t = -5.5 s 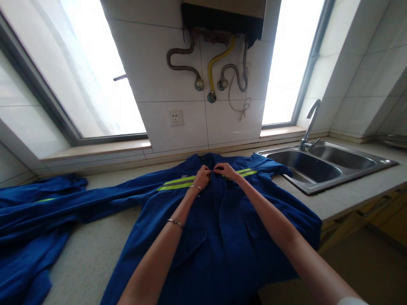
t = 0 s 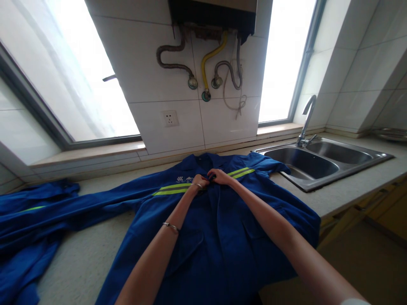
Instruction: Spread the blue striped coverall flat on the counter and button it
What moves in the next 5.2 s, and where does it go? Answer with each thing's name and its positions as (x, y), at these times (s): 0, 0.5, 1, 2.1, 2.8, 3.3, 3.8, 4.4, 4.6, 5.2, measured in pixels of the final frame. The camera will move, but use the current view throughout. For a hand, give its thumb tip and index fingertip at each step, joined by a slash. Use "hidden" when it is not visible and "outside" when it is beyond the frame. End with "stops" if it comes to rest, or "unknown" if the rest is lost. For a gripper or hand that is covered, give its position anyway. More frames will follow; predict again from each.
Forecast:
right hand: (213, 181)/(207, 176) (211, 177)/(209, 171) stops

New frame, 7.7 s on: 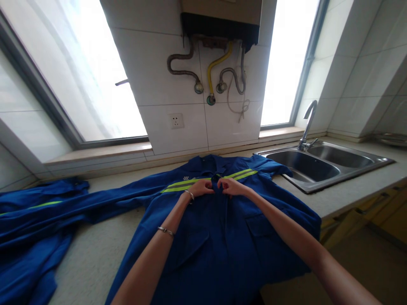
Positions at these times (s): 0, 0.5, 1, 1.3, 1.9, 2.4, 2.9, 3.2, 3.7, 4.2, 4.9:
left hand: (214, 192)/(211, 190) (215, 192)/(214, 194) (217, 198)/(214, 198) (214, 198)/(213, 197) (216, 192)/(213, 194) unknown
right hand: (224, 192)/(219, 189) (219, 197)/(222, 197) (222, 193)/(222, 193) (224, 193)/(216, 188) (222, 193)/(218, 191) (221, 188)/(221, 186) (219, 189)/(217, 189) stops

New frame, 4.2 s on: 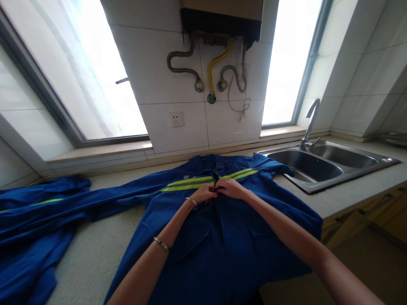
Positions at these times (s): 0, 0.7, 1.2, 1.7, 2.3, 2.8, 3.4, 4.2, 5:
left hand: (217, 197)/(217, 196) (216, 195)/(217, 195) (216, 193)/(216, 193) (217, 193)/(217, 194) (218, 193)/(216, 191) (217, 191)/(218, 191) (217, 187)/(218, 190) (218, 190)/(218, 192) (216, 190)/(219, 191)
right hand: (218, 192)/(215, 191) (221, 194)/(215, 189) (220, 193)/(215, 184) (220, 192)/(213, 185) (220, 193)/(216, 186) (221, 191)/(217, 183) stops

